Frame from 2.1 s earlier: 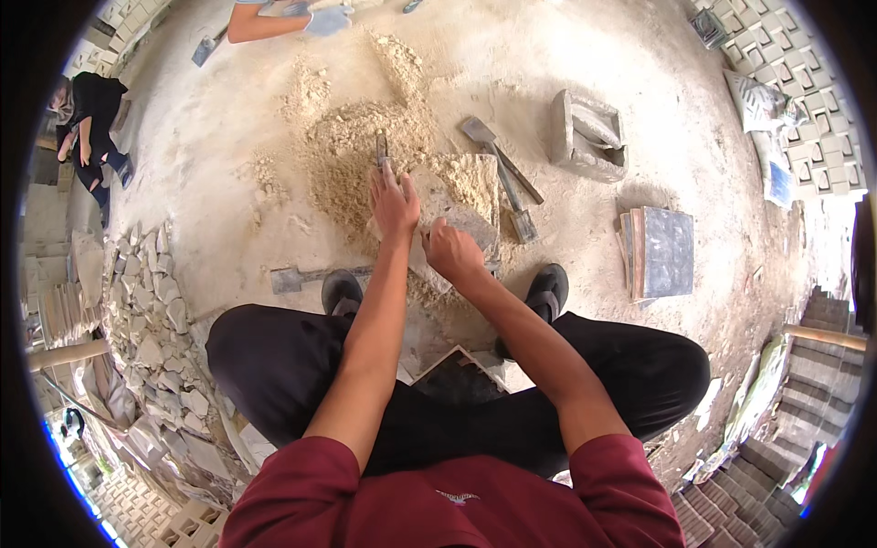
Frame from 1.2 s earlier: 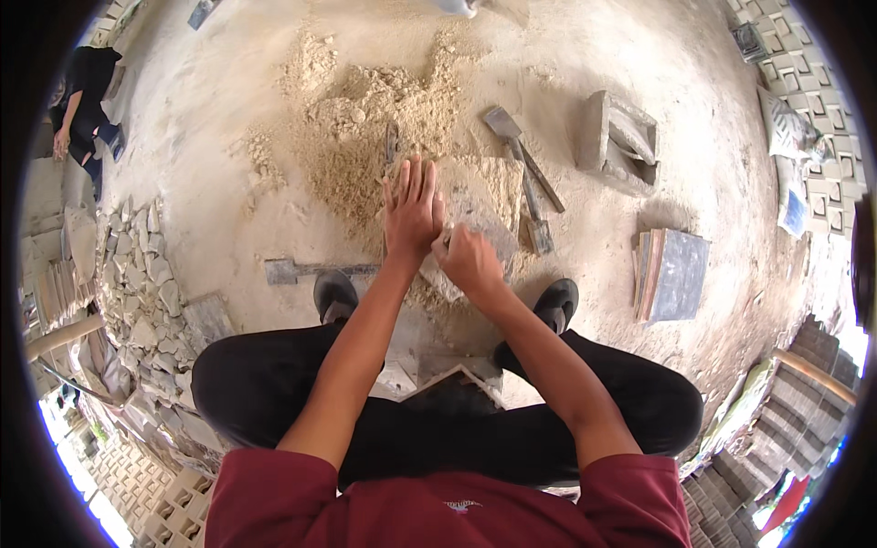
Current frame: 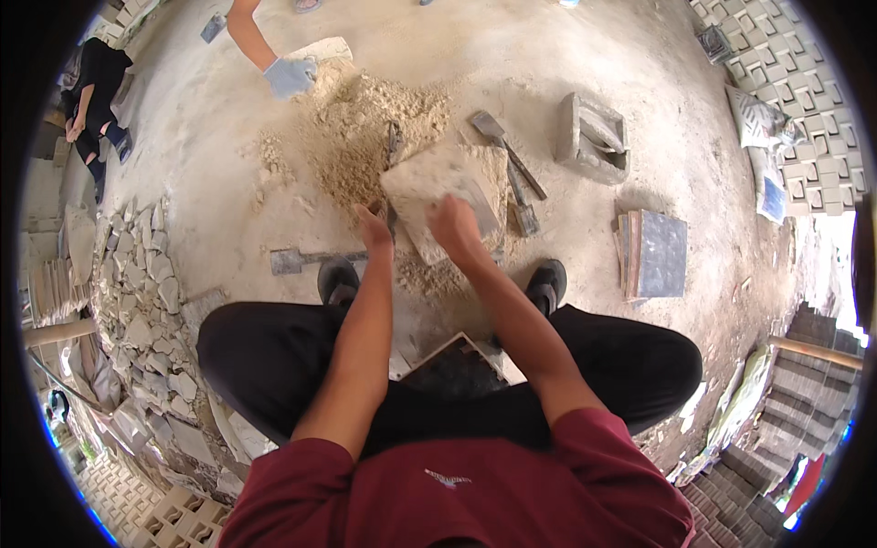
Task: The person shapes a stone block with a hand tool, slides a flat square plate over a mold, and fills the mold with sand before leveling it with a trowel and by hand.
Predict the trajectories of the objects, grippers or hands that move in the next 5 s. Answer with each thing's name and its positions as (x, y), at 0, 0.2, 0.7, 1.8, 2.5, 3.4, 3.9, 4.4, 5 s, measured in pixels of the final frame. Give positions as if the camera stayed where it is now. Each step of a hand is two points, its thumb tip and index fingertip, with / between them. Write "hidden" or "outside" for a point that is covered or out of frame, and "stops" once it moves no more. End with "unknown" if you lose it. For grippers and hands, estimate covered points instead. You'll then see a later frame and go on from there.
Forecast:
flat rectangular trowel with handle: (436, 203) (432, 195) (443, 235) (456, 197) (414, 180) (469, 160) (437, 282) (446, 257) (438, 140)
left hand: (360, 200)/(380, 197) (358, 198)/(373, 197) (421, 208)/(404, 183) (439, 174)/(425, 147) (384, 172)/(360, 152) (419, 163)/(389, 134) (399, 243)/(364, 211) (413, 215)/(385, 192) (395, 122)/(372, 109)
right hand: (433, 198)/(441, 214) (430, 199)/(442, 206) (446, 242)/(463, 241) (451, 202)/(476, 204) (405, 192)/(424, 189) (465, 179)/(484, 173) (433, 287)/(452, 282) (439, 264)/(458, 259) (434, 136)/(455, 139)

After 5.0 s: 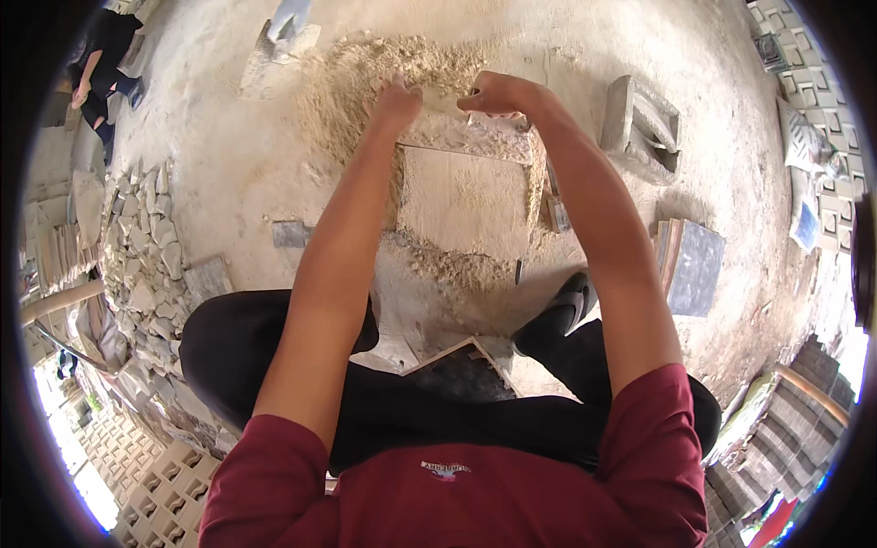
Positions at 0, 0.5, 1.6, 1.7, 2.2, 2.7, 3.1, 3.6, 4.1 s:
flat rectangular trowel with handle: (466, 110) (524, 141) (472, 99) (485, 92) (515, 168) (499, 93) (466, 168) (479, 163) (451, 201)
left hand: (416, 85)/(391, 69) (449, 144)/(421, 110) (432, 84)/(397, 66) (441, 78)/(409, 57) (476, 162)/(455, 125) (455, 101)/(418, 71) (439, 157)/(404, 127) (456, 144)/(426, 113) (423, 178)/(400, 146)
right hand: (461, 105)/(486, 111) (508, 174)/(528, 169) (472, 111)/(486, 104) (482, 104)/(500, 99) (513, 167)/(529, 178) (481, 100)/(510, 103) (457, 180)/(477, 170) (472, 170)/(495, 163) (436, 202)/(461, 202)

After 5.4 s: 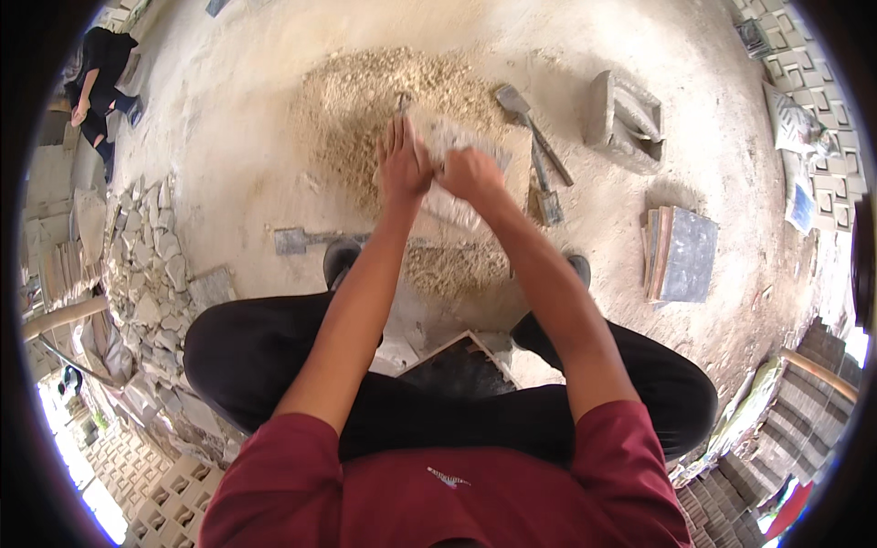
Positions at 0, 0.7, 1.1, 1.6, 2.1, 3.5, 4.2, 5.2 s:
flat rectangular trowel with handle: (449, 170) (504, 160) (469, 174) (444, 202) (469, 155) (467, 224) (453, 169) (481, 172)
left hand: (419, 142)/(404, 119) (498, 118)/(497, 102) (461, 149)/(460, 126) (431, 184)/(420, 151) (457, 130)/(441, 101) (456, 209)/(446, 174) (439, 149)/(426, 119) (462, 151)/(455, 119)
right hand: (432, 174)/(454, 174) (496, 151)/(514, 169) (455, 171)/(476, 194) (434, 197)/(460, 210) (461, 156)/(482, 161) (462, 234)/(481, 236) (447, 171)/(467, 176) (464, 175)/(485, 185)

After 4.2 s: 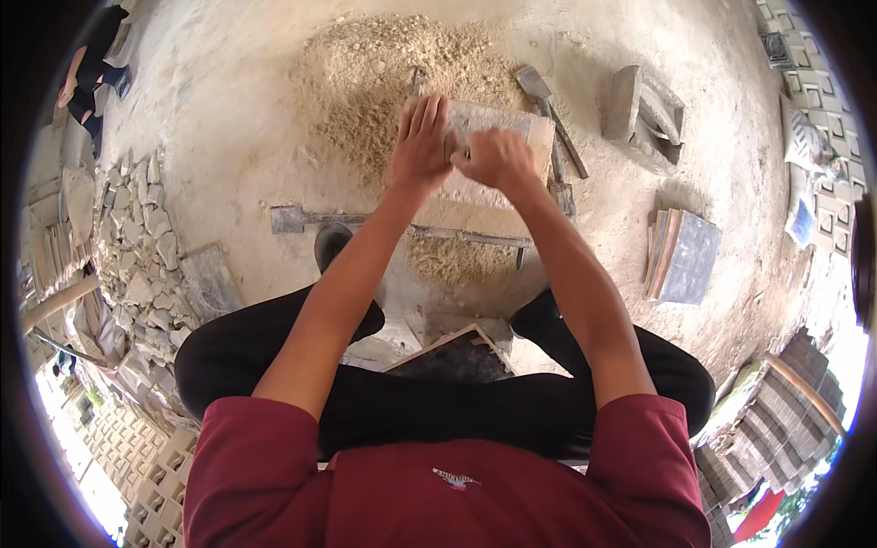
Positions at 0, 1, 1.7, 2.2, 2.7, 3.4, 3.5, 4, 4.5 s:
flat rectangular trowel with handle: (469, 153) (499, 159) (522, 89) (510, 67) (551, 65) (530, 146) (527, 149) (595, 140) (530, 162)
left hand: (455, 130)/(442, 96) (480, 134)/(475, 98) (403, 77)/(397, 71) (424, 69)/(408, 66) (410, 70)/(407, 64) (437, 141)/(421, 113) (437, 144)/(423, 114) (487, 159)/(458, 118) (454, 122)/(432, 82)
right hand: (463, 155)/(484, 161) (480, 161)/(501, 173) (521, 97)/(544, 105) (498, 68)/(514, 66) (532, 57)/(553, 61) (523, 161)/(539, 164) (523, 163)/(538, 166) (584, 142)/(600, 149) (533, 159)/(549, 179)

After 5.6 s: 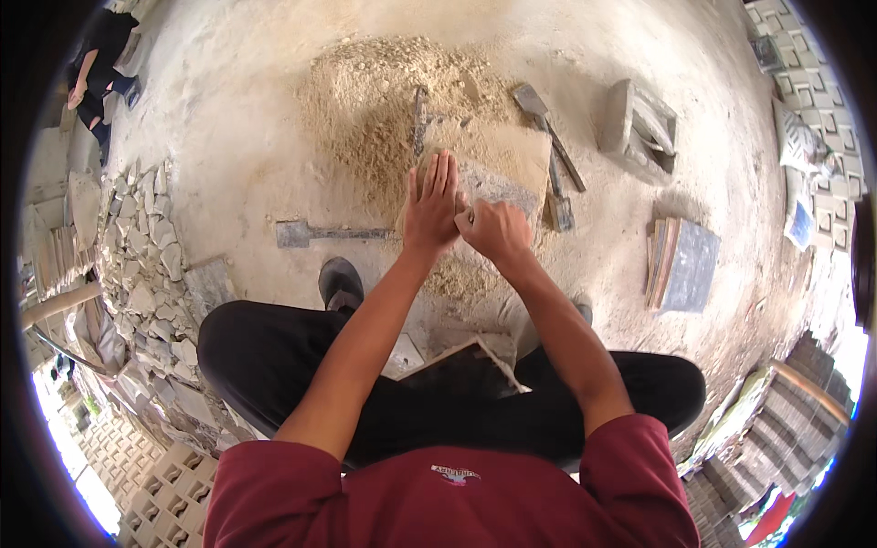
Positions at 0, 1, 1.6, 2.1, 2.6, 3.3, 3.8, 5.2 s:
flat rectangular trowel with handle: (471, 214) (444, 237) (506, 178) (447, 249) (462, 156) (533, 177) (512, 208) (443, 256)
left hand: (463, 194)/(451, 157) (438, 205)/(425, 171) (508, 149)/(511, 116) (436, 212)/(430, 177) (447, 127)/(434, 96) (512, 138)/(500, 101) (504, 176)/(497, 140) (430, 231)/(410, 200)
right hand: (465, 216)/(481, 218) (435, 238)/(458, 237) (506, 172)/(522, 187) (434, 241)/(455, 245) (454, 153)/(476, 161) (510, 173)/(529, 182) (508, 204)/(524, 209) (437, 268)/(457, 262)

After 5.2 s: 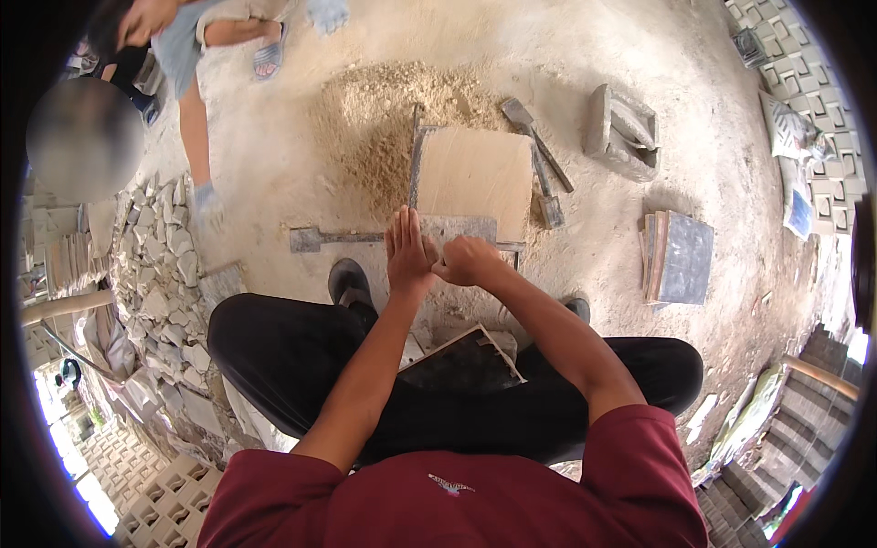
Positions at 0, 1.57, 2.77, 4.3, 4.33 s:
flat rectangular trowel with handle: (444, 255) (501, 164) (469, 156) (463, 176) (464, 182)
left hand: (432, 233)/(413, 206) (494, 138)/(482, 111) (450, 147)/(439, 118) (448, 161)/(438, 132) (447, 165)/(437, 136)
right hand: (438, 264)/(457, 261) (493, 160)/(511, 165) (456, 160)/(472, 163) (459, 175)/(475, 179) (458, 180)/(474, 183)

